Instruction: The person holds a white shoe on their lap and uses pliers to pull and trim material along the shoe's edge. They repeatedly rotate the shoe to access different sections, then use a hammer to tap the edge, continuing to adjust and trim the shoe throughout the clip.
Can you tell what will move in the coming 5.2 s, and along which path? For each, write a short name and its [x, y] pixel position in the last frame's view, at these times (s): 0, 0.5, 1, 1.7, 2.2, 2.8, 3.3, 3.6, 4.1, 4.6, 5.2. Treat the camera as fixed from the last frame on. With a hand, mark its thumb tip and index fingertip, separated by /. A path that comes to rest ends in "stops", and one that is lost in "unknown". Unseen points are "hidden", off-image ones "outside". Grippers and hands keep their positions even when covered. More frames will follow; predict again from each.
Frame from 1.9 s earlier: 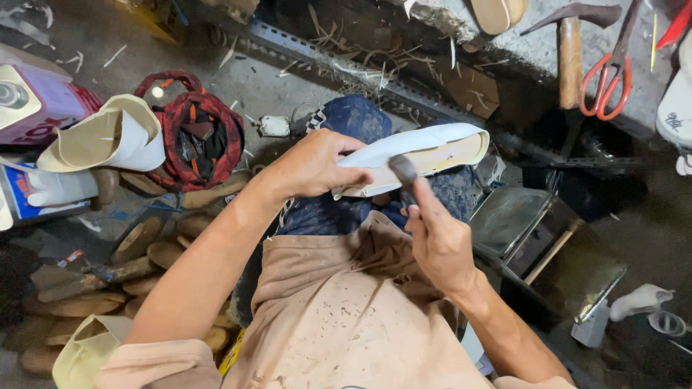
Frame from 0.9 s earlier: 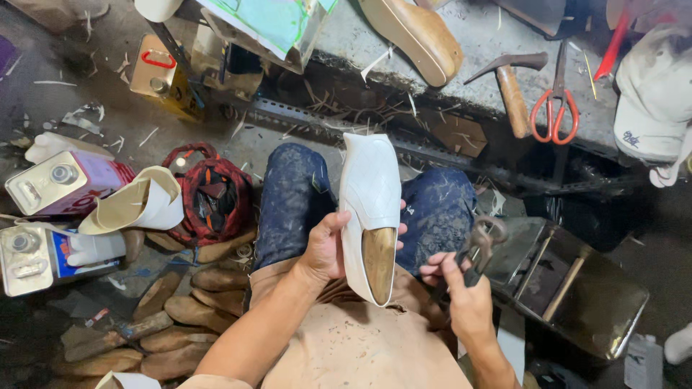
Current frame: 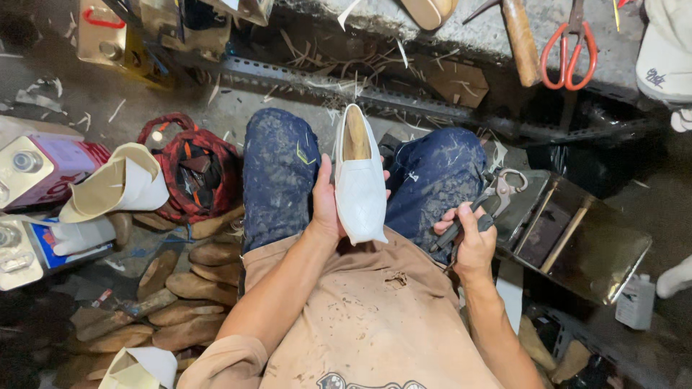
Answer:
white shoe on a wooden last: [360, 176] [356, 172] [357, 173] [361, 174] [362, 175] [361, 173] [358, 172] [359, 172] [370, 196] [376, 176] [379, 183]
black-handled metal pliers: [484, 205] [484, 206] [486, 207] [484, 205] [485, 203] [486, 204] [485, 204] [485, 204] [478, 205] [438, 151] [445, 153]
left hand: [324, 155]/[370, 154] [312, 156]/[362, 148] [311, 157]/[362, 150] [314, 158]/[366, 151] [318, 155]/[371, 149] [317, 156]/[367, 150] [314, 153]/[372, 151] [317, 155]/[372, 153] [339, 169]/[387, 184] [379, 177]/[372, 168] [391, 170]/[376, 128]
right hand: [465, 206]/[457, 212] [464, 204]/[457, 209] [464, 203]/[457, 209] [465, 203]/[457, 209] [463, 204]/[455, 209] [464, 203]/[456, 209] [464, 204]/[456, 208] [463, 203]/[456, 208] [455, 205]/[449, 210] [392, 172]/[416, 167] [404, 173]/[416, 167]

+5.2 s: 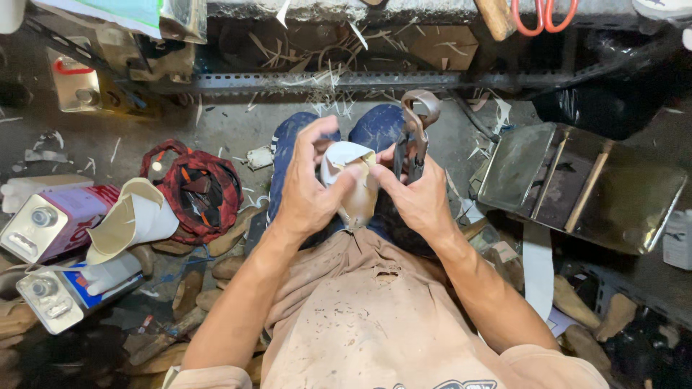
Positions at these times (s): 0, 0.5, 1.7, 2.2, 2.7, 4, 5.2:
white shoe on a wooden last: [350, 182] [305, 172] [326, 192] [338, 201] [329, 183] [319, 178] [324, 167]
black-handled metal pliers: [414, 135] [363, 230] [358, 250] [384, 277] [363, 256] [342, 243] [348, 224]
left hand: [357, 167]/[333, 126] [308, 181]/[280, 145] [328, 235]/[302, 198] [340, 247]/[328, 219] [332, 226]/[309, 193] [306, 219]/[290, 191] [288, 189]/[284, 155]
right hand: [376, 164]/[388, 156] [368, 265]/[348, 237] [365, 273]/[352, 243] [384, 303]/[392, 327] [362, 279]/[368, 286] [350, 258]/[342, 243] [375, 247]/[347, 209]

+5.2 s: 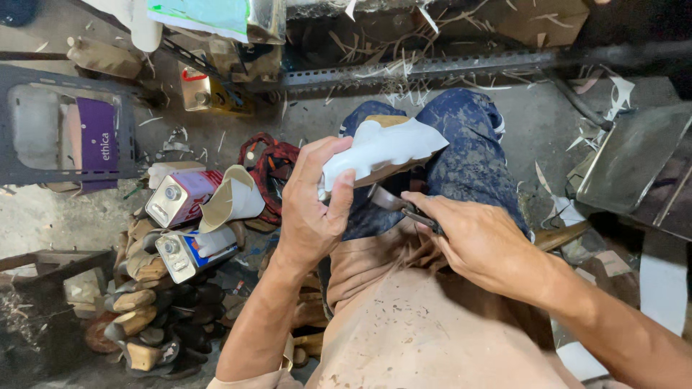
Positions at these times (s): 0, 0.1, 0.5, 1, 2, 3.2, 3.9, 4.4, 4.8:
white shoe on a wooden last: [383, 151] [385, 153] [379, 153] [377, 150] [385, 152] [384, 157] [376, 159] [430, 178] [432, 177]
black-handled metal pliers: [409, 211] [409, 210] [401, 196] [403, 195] [401, 197] [406, 214] [426, 220] [490, 280] [490, 280]
wooden-handled hammer: outside outside outside outside outside outside outside outside [498, 68]
left hand: [348, 171]/[346, 139] [351, 173]/[350, 141] [344, 174]/[336, 136] [349, 170]/[333, 140] [348, 169]/[341, 144] [369, 186]/[360, 162] [354, 187]/[342, 166] [401, 164]/[399, 155] [404, 164]/[402, 156]
right hand: [436, 236]/[409, 196] [426, 228]/[407, 197] [419, 215]/[410, 196] [411, 200]/[408, 193] [407, 206]/[415, 220] [418, 224]/[414, 212] [441, 235]/[446, 220] outside [526, 90]/[515, 87]

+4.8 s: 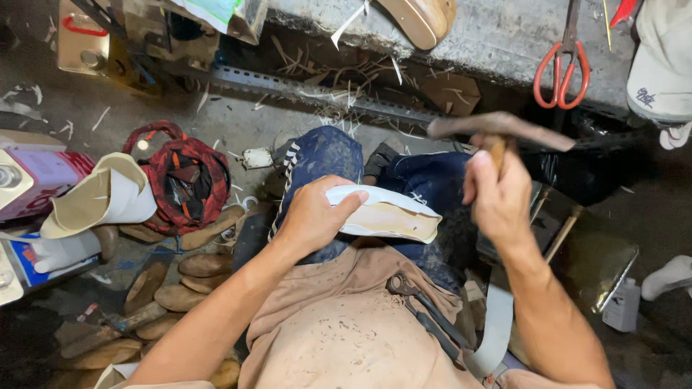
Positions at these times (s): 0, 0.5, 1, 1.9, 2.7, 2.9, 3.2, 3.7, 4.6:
white shoe on a wooden last: [384, 213] [372, 210] [368, 204] [365, 199] [384, 208] [386, 198] [382, 201] [373, 203] [385, 200]
wooden-handled hammer: [496, 146] [426, 238] [384, 223] [482, 230] [499, 254] [510, 251] [477, 216] [445, 190] [490, 249]
left hand: [361, 197]/[356, 187] [351, 219]/[347, 187] [354, 211]/[348, 183] [376, 229]/[343, 181] [371, 237]/[366, 205] [388, 233]/[384, 197] [390, 231]/[384, 203] [393, 233]/[383, 202] [387, 219]/[379, 191]
right hand: [476, 156]/[464, 150] [411, 228]/[411, 218] [378, 213]/[381, 207] [464, 220]/[452, 239] [476, 253]/[473, 242] [485, 250]/[483, 236] [438, 210]/[441, 196] [424, 202]/[440, 211] [467, 242]/[466, 234]

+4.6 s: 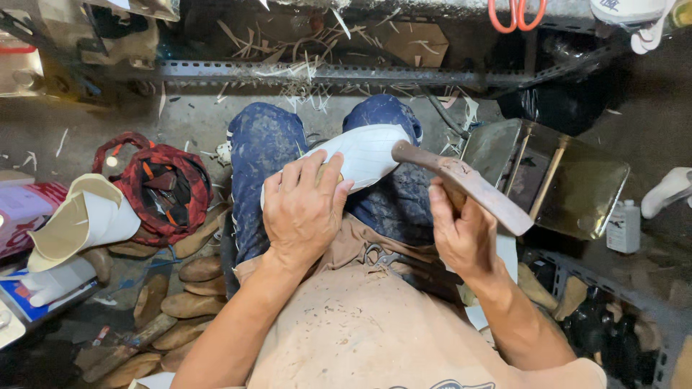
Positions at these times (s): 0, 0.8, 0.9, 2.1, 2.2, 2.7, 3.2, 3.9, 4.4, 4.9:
white shoe on a wooden last: [346, 162] [335, 170] [329, 164] [320, 165] [320, 165] [322, 166] [325, 166] [321, 167] [327, 177] [334, 176]
black-handled metal pliers: [402, 264] [402, 264] [402, 264] [402, 264] [402, 264] [402, 264] [402, 264] [402, 264] [450, 270] [434, 216]
wooden-handled hammer: [458, 189] outside outside outside stops
left hand: [352, 181]/[338, 154] [342, 205]/[329, 178] [329, 194]/[318, 165] [267, 152]/[319, 132] [267, 153]/[319, 133] [267, 152]/[321, 130] [270, 153]/[323, 131] [267, 155]/[330, 136] [290, 158]/[341, 148] [319, 166]/[289, 122]
right hand: [437, 188]/[437, 181] outside outside [408, 82]/[404, 83] [408, 82]/[405, 83] [409, 82]/[405, 82] [409, 83]/[406, 82] [423, 239]/[436, 243] [464, 253]/[435, 251] [427, 225]/[417, 225]

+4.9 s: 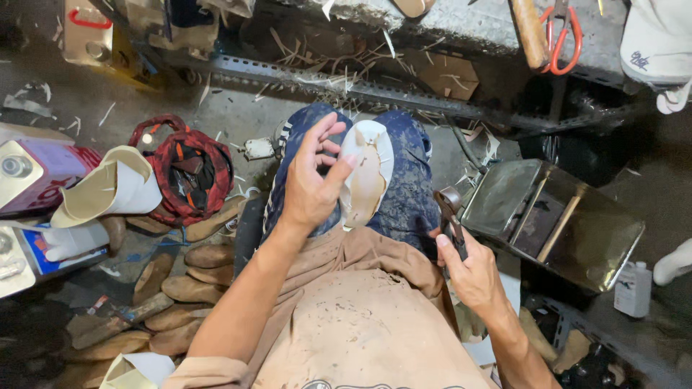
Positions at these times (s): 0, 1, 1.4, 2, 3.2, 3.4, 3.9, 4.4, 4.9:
white shoe on a wooden last: [365, 173] [391, 144] [391, 154] [378, 151] [382, 154] [380, 152] [382, 154] [389, 164] [388, 164]
black-handled metal pliers: [453, 227] [445, 225] [438, 214] [453, 173] [434, 178] [435, 169] [428, 183] [434, 199] [438, 195]
left hand: [354, 160]/[333, 117] [400, 140]/[395, 119] [394, 163]/[408, 130] [376, 138]/[390, 114] [388, 161]/[395, 133] [386, 158]/[393, 133] [388, 158]/[390, 139] [403, 172]/[401, 150] [400, 168]/[403, 146]
right hand: [443, 238]/[432, 237] [441, 232]/[427, 232] [436, 213]/[405, 224] [438, 179]/[452, 201] [447, 194]/[442, 192] [454, 182]/[456, 193] [433, 194]/[433, 189] [445, 215]/[436, 202] [441, 208]/[445, 224]

